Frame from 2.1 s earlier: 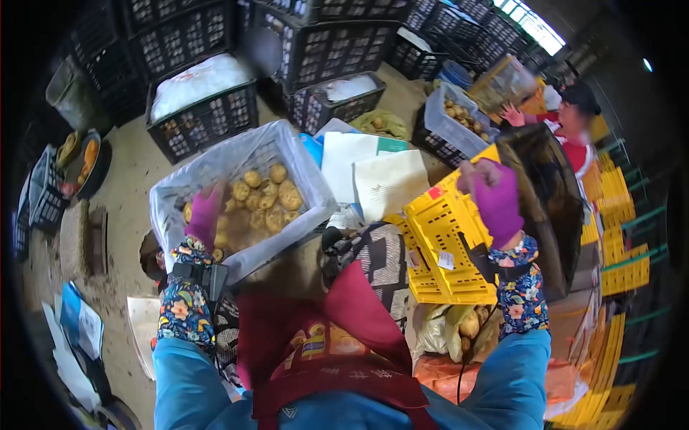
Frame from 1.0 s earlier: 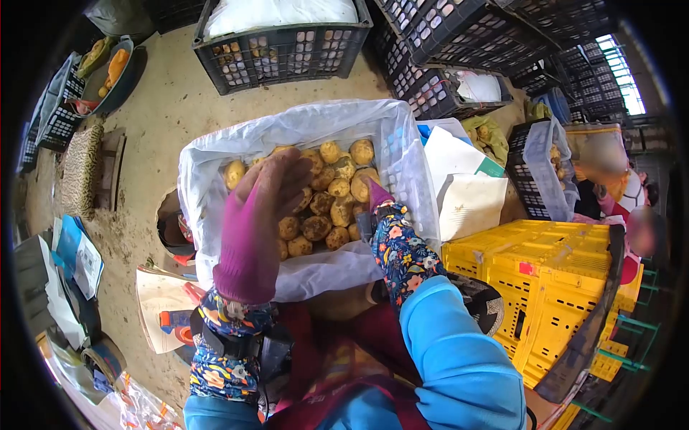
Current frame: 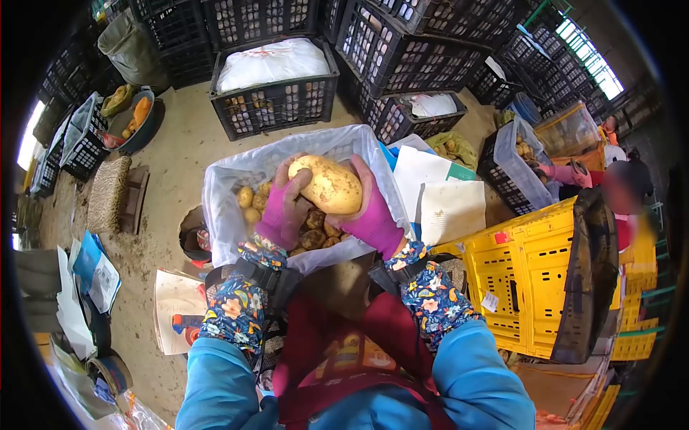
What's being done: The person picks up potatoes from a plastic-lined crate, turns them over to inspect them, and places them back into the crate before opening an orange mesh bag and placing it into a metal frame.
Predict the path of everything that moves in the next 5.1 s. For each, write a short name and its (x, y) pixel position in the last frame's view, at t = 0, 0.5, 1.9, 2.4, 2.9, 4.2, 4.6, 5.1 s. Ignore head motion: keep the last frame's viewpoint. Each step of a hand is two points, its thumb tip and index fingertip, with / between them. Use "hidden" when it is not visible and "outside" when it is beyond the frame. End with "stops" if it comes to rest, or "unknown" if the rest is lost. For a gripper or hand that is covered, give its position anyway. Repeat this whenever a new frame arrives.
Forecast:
large oblong potato: (326, 184) (335, 192) (487, 367) (490, 366) (495, 364) hidden hidden hidden
round yellow potato: hidden hidden hidden hidden hidden hidden (323, 193) (259, 179)
left hand: (309, 182)/(310, 168) (288, 168)/(288, 147) (482, 361)/(479, 359) (486, 363)/(485, 359) (491, 361)/(489, 358) (240, 162)/(244, 156) (229, 155)/(241, 155) (248, 161)/(262, 158)
right hand: (326, 219)/(348, 163) (396, 243)/(389, 194) (496, 371)/(495, 366) (496, 372)/(494, 369) (496, 387)/(493, 383) (340, 187)/(339, 181) (316, 190)/(323, 193) (325, 198)/(330, 195)

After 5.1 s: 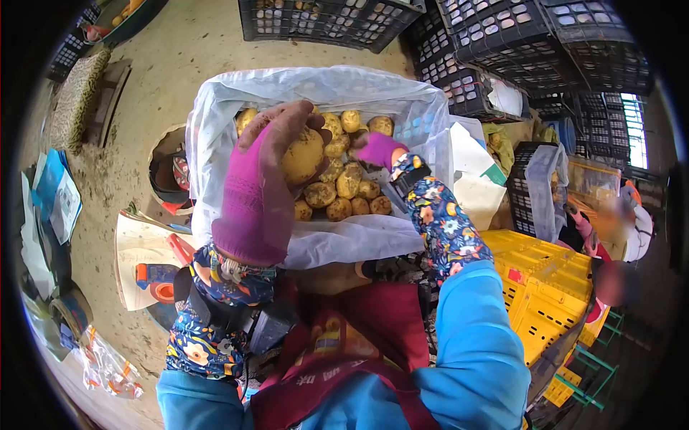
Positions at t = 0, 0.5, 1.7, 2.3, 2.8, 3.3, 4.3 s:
round yellow potato: (303, 156) (309, 153) (403, 253) (321, 159) (352, 198) (349, 195) (344, 187)
mud-spotted yellow potato: hidden hidden hidden hidden (394, 158) (419, 190) hidden
left hand: (292, 117)/(315, 113) (306, 119)/(315, 102) (413, 253)/(420, 228) (305, 98)/(329, 107) (380, 164)/(356, 123) (413, 223)/(411, 156) (345, 150)/(354, 123)
right hand: (356, 156)/(360, 153) (364, 167)/(365, 149) (595, 335)/(608, 330) (360, 200)/(363, 185) (402, 139)/(375, 145) (437, 171)/(424, 161) (378, 201)/(377, 188)

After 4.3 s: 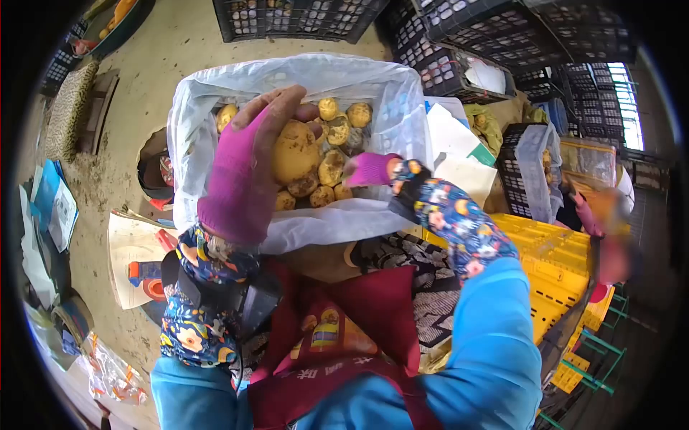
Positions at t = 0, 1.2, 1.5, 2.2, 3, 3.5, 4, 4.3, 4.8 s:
round yellow potato: (294, 154) (278, 133) (277, 132) (327, 188) (318, 169) (309, 154) (271, 132) (239, 120) (294, 171)
smooth yellow potato: hidden (267, 67) (270, 66) (330, 118) (346, 109) (610, 292) hidden hidden hidden
oblong speckled potato: hidden hidden (336, 141) (393, 160) (446, 140) (604, 326) hidden hidden hidden
left hand: (289, 117)/(301, 94) (264, 110)/(264, 78) (262, 132)/(266, 75) (323, 139)/(336, 104) (321, 140)/(333, 108) (311, 125)/(328, 115) (257, 101)/(279, 85) (204, 76)/(240, 71) (299, 121)/(290, 99)
right hand: (355, 182)/(355, 170) (320, 166)/(324, 154) (332, 142)/(336, 123) (400, 134)/(414, 105) (449, 156)/(395, 118) (603, 340)/(613, 293) (479, 176)/(451, 155) (321, 185)/(333, 174) (350, 99)/(319, 116)

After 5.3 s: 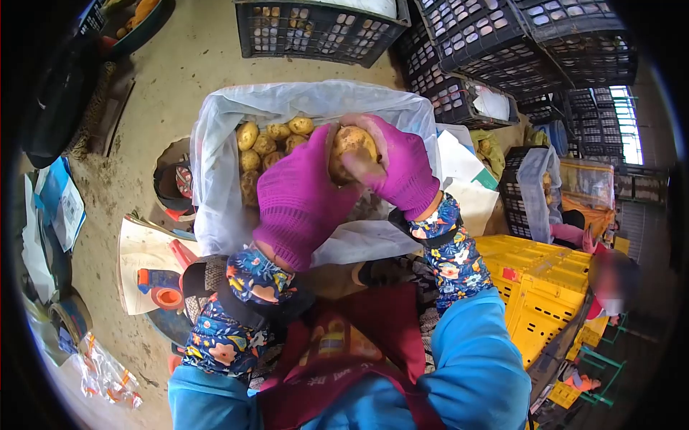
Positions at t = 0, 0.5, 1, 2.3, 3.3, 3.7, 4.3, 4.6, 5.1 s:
round yellow potato: (318, 180) (301, 158) (323, 180) (329, 184) (368, 193) (357, 195) (276, 167) (259, 147) (253, 160)
plump yellow potato: (352, 153) (291, 91) (330, 114) (322, 131) hidden hidden hidden hidden hidden
mud-streaked oval potato: hidden hidden (386, 144) (388, 177) (608, 352) hidden hidden hidden hidden
left hand: (354, 182)/(331, 128) (308, 108)/(303, 96) (316, 125)/(337, 119) (336, 183)/(327, 134) (376, 155)/(392, 163) (363, 157)/(381, 162) (304, 166)/(285, 129) (234, 108)/(255, 114) (214, 119)/(248, 118)
right hand: (344, 160)/(354, 109) (310, 215)/(306, 197) (375, 159)/(382, 119) (425, 168)/(400, 134) (611, 357)/(612, 344) (579, 325)/(590, 315) (393, 194)/(395, 168) (334, 126)/(347, 128) (312, 136)/(323, 131)

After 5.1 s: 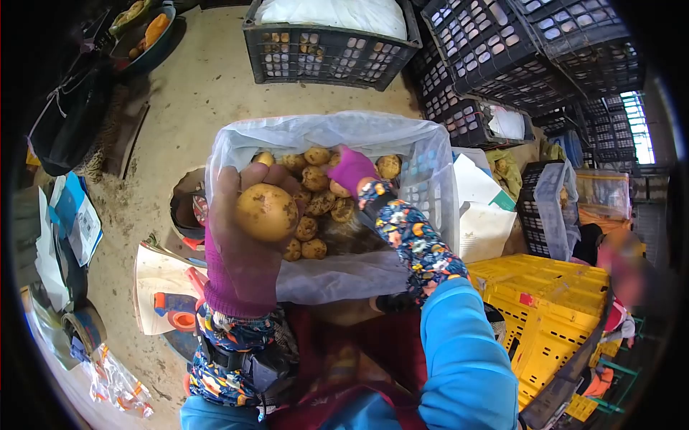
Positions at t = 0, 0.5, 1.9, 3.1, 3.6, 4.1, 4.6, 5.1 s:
round yellow potato: (266, 212) (262, 205) (382, 295) (368, 274) (360, 262) (361, 244) (334, 227) (305, 204)
speckled yellow potato: hidden hidden (410, 237) (402, 229) (387, 214) (622, 334) hidden hidden
pale round potato: hidden (336, 181) (423, 271) (430, 221) (420, 243) (588, 345) hidden hidden
left hand: (223, 172)/(259, 166) (221, 165)/(255, 161) (418, 280)/(412, 227) (390, 263)/(398, 228) (378, 218)/(400, 213) (370, 204)/(387, 210) (330, 193)/(352, 186) (279, 159)/(305, 159)
right hand: (328, 167)/(339, 162) (320, 163)/(327, 159) (424, 230)/(419, 210) (468, 197)/(429, 188) (424, 227)/(422, 186) (617, 346)/(619, 324) (603, 338)/(603, 327) (361, 191)/(364, 164)

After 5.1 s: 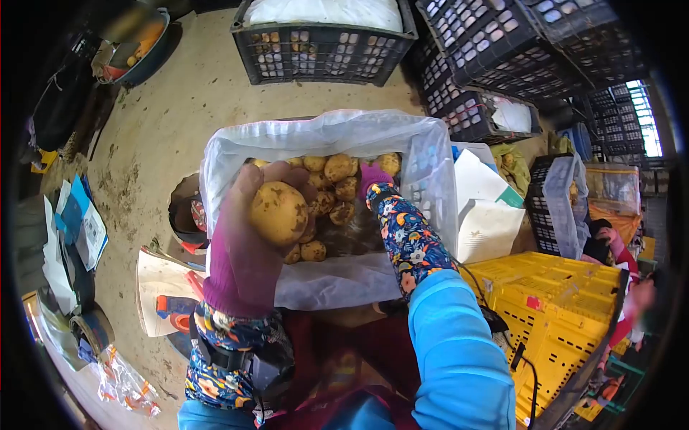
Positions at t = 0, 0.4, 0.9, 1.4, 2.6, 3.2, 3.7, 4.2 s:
round yellow potato: (278, 213) (286, 224) (379, 324) (382, 316) (383, 300) (303, 202) (458, 287) (473, 339)
long mud-spotted potato: hidden (373, 186) (438, 300) (465, 326) (480, 354) outside (493, 425) outside
left hand: (245, 167)/(279, 164) (268, 172)/(296, 175) (408, 308)/(419, 249) (407, 295)/(418, 231) (401, 290)/(403, 217) (317, 208)/(323, 167) (459, 297)/(481, 264) (476, 343)/(493, 311)
right hand: (360, 191)/(363, 163) (363, 194)/(370, 166) (443, 220)/(454, 194) (463, 232)/(451, 192) (485, 270)/(463, 226) (531, 414)/(547, 382) (484, 415)/(493, 411) (458, 346)/(493, 327)

